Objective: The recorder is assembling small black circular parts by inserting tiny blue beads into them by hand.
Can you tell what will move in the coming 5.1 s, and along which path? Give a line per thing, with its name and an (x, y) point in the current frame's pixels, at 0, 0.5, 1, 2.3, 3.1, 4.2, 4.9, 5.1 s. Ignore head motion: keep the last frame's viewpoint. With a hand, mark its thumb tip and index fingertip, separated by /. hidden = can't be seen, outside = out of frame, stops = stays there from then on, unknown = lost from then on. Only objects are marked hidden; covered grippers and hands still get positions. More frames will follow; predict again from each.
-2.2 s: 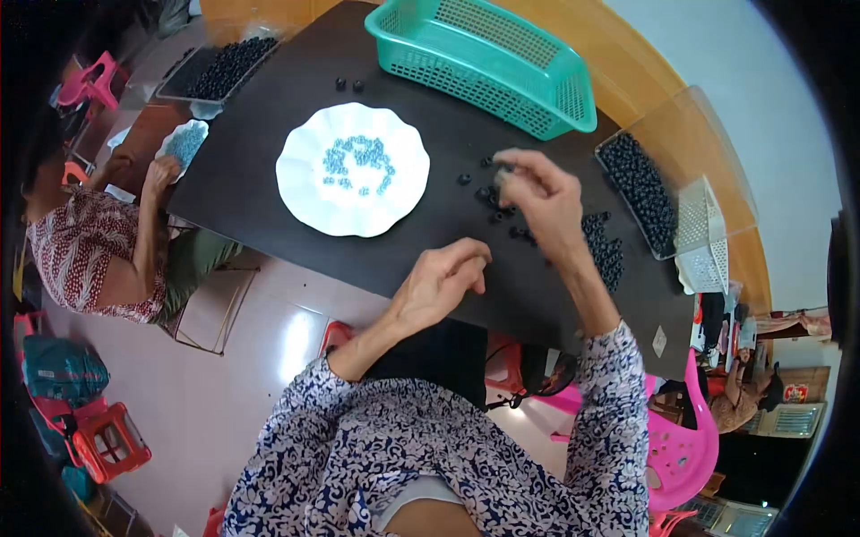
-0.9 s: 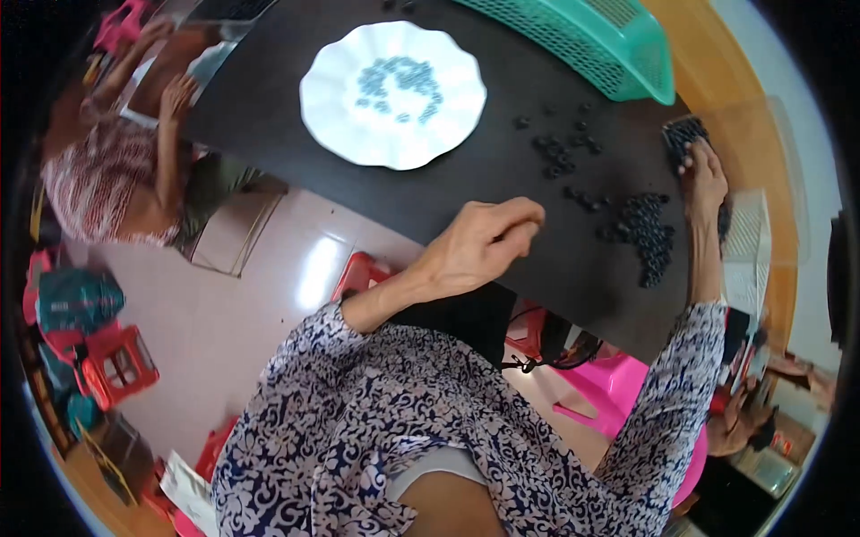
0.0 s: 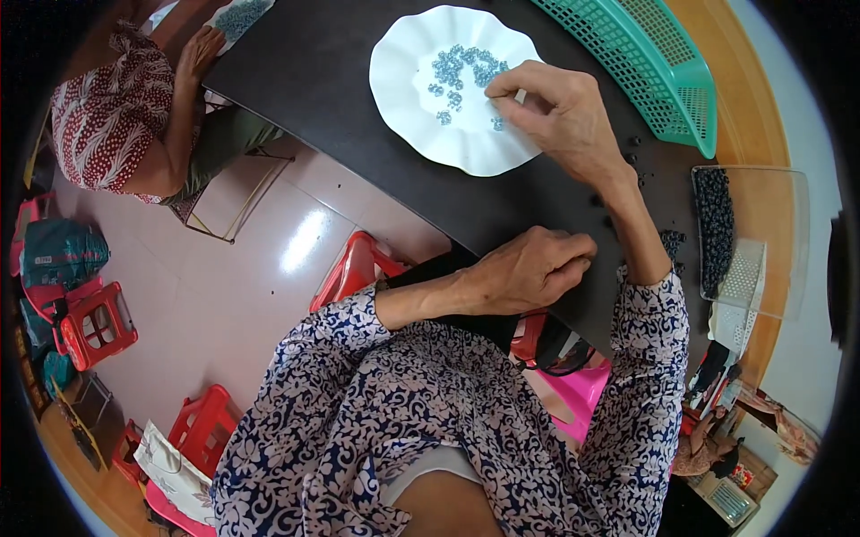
tiny blue beads: hidden (497, 95) hidden (620, 176) (628, 188) hidden hidden hidden
left hand: (580, 268)/(584, 258) (585, 264)/(588, 254) (586, 264)/(589, 257) (577, 238)/(580, 238) (610, 219)/(611, 207) (511, 314)/(514, 324) (492, 309)/(498, 315) (495, 322)/(494, 319)
right hand: (505, 101)/(497, 91) (512, 98)/(508, 89) (492, 109)/(487, 94) (651, 202)/(649, 194) (654, 224)/(658, 215) (657, 248)/(660, 241) (661, 265)/(664, 258) (643, 261)/(647, 256)

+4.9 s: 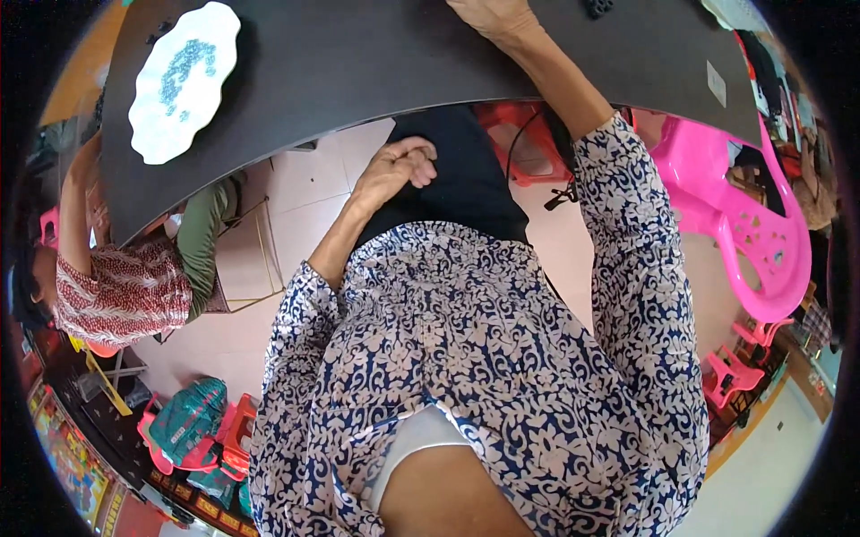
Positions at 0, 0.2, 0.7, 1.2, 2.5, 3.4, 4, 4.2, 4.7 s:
small black ring part: outside outside outside outside outside (357, 44) (350, 53) stops
left hand: (420, 161)/(434, 161) (428, 168)/(433, 167) (373, 87)/(388, 85) (359, 50)/(369, 47) (332, 43)/(341, 40) (305, 41)/(326, 35) (304, 51)/(318, 49) (303, 53)/(311, 51) (304, 52)/(312, 51)
right hand: outside outside (409, 11)/(412, 4) (466, 13)/outside outside (337, 40)/(310, 21) (382, 9)/outside outside (381, 3)/outside

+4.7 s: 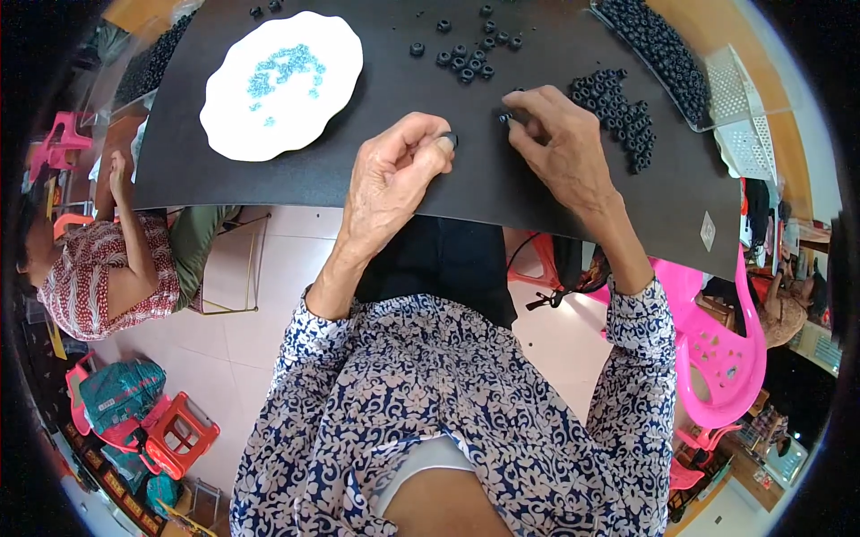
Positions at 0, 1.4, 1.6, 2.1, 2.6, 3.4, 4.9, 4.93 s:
small black ring part: (450, 138) (436, 118) (437, 115) (443, 121) (449, 120) (450, 142) (442, 99) (441, 98)
left hand: (448, 144)/(451, 142) (428, 119)/(445, 121) (424, 115)/(442, 114) (432, 121)/(447, 118) (437, 119)/(454, 119) (440, 140)/(456, 140) (420, 98)/(447, 93) (421, 99)/(447, 92)
right hand: (522, 121)/(517, 104) (461, 128)/(456, 112) (467, 120)/(460, 98) (470, 125)/(464, 105) (462, 126)/(454, 111) (474, 138)/(467, 117) (470, 110)/(467, 91) (472, 110)/(468, 91)

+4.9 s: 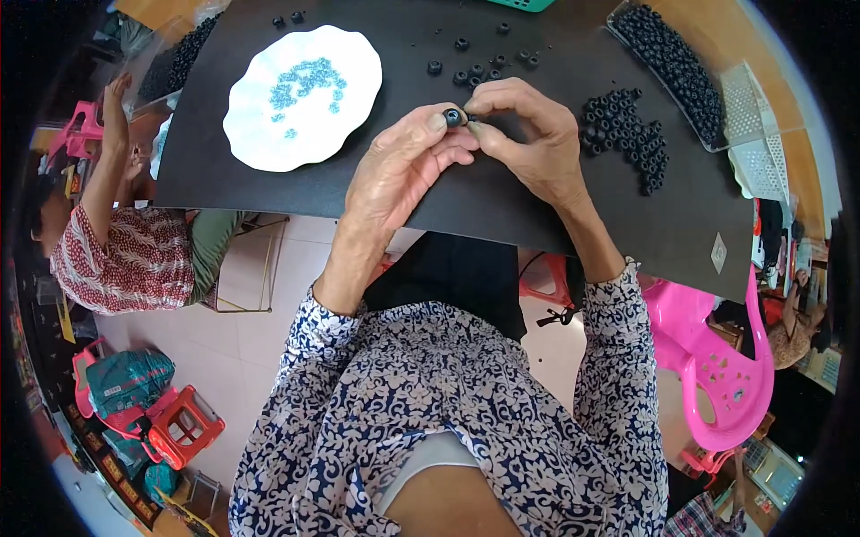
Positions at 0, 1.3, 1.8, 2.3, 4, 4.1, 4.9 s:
small black ring part: (453, 117) (467, 126) (473, 132) (467, 128) (451, 122) (451, 124) (456, 131)
tiny blue bead: (472, 118) (481, 128) (488, 132) (504, 132) hidden hidden (498, 134)
left hand: (433, 118)/(459, 111) (447, 126)/(471, 121) (460, 135)/(475, 128) (455, 129)/(473, 124) (437, 126)/(449, 114) (438, 127)/(450, 116) unknown
right hand: (483, 129)/(479, 110) (493, 137)/(490, 120) (499, 143)/(496, 129) (513, 147)/(520, 141) (520, 143)/(506, 122) (519, 144)/(506, 122) (511, 142)/(508, 126)

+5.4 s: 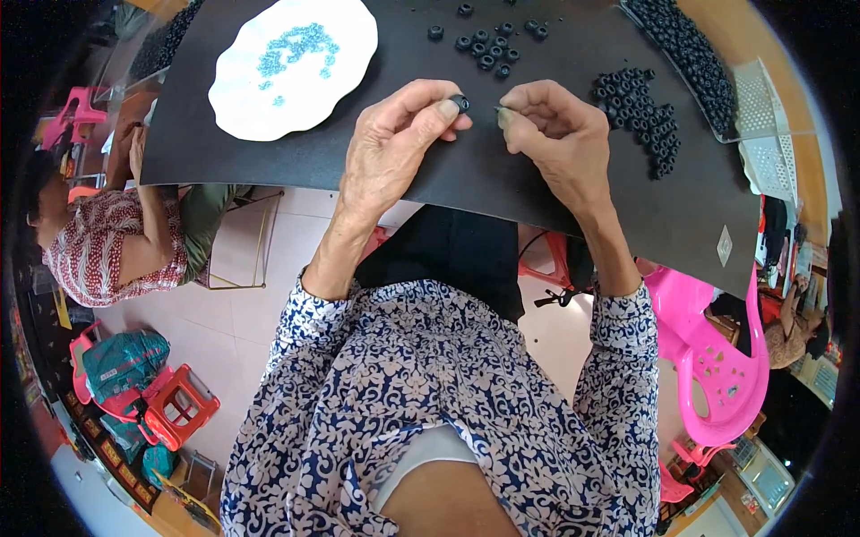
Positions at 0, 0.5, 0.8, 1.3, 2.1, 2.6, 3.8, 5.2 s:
small black ring part: (460, 103) (471, 113) (474, 116) (475, 116) (473, 120) (473, 129) (478, 114) (486, 102)
left hand: (451, 105)/(462, 99) (467, 119)/(474, 112) (466, 121)/(474, 110) (470, 120)/(484, 114) (467, 121)/(479, 118) (463, 123)/(482, 129) (465, 103)/(490, 131) (472, 94)/(492, 123)
right hand: (505, 120)/(503, 107) (494, 131)/(487, 114) (494, 131)/(487, 116) (495, 131)/(491, 120) (490, 136)/(486, 128) (481, 148)/(472, 105) (484, 131)/(479, 93) (510, 114)/(497, 91)

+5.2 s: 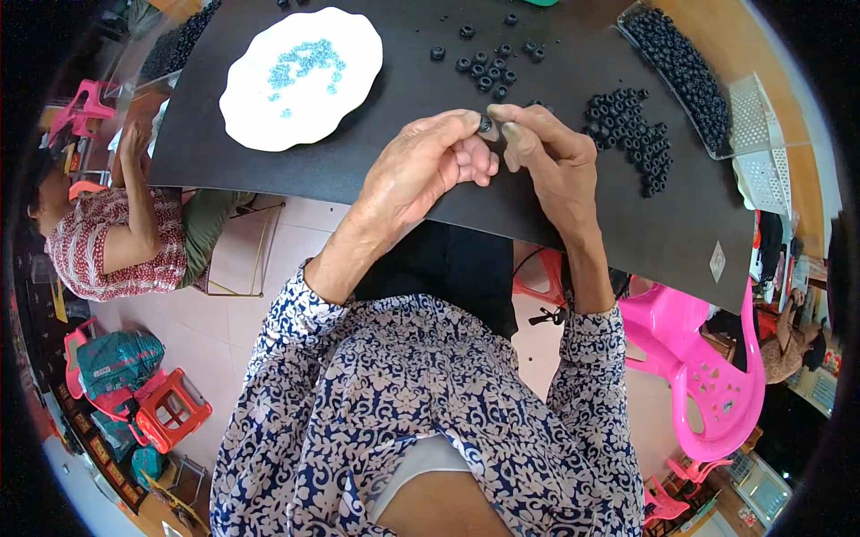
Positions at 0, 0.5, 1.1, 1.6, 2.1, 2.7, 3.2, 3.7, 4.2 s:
small black ring part: (484, 122) (484, 116) (487, 116) (492, 120) (492, 126) (492, 136) (498, 146) (490, 131) (505, 140)
left hand: (470, 114)/(489, 143) (466, 108)/(489, 133) (467, 110)/(498, 128) (473, 113)/(502, 121) (477, 116)/(502, 135) (477, 127)/(498, 149) (489, 139)/(503, 165) (472, 121)/(495, 148) (493, 139)/(505, 165)
right hand: (506, 134)/(494, 111) (508, 138)/(508, 119) (504, 140)/(511, 122) (503, 142)/(510, 123) (503, 141)/(507, 126) (493, 153)/(489, 120) (498, 154)/(492, 135) (501, 144)/(489, 116) (503, 149)/(496, 130)

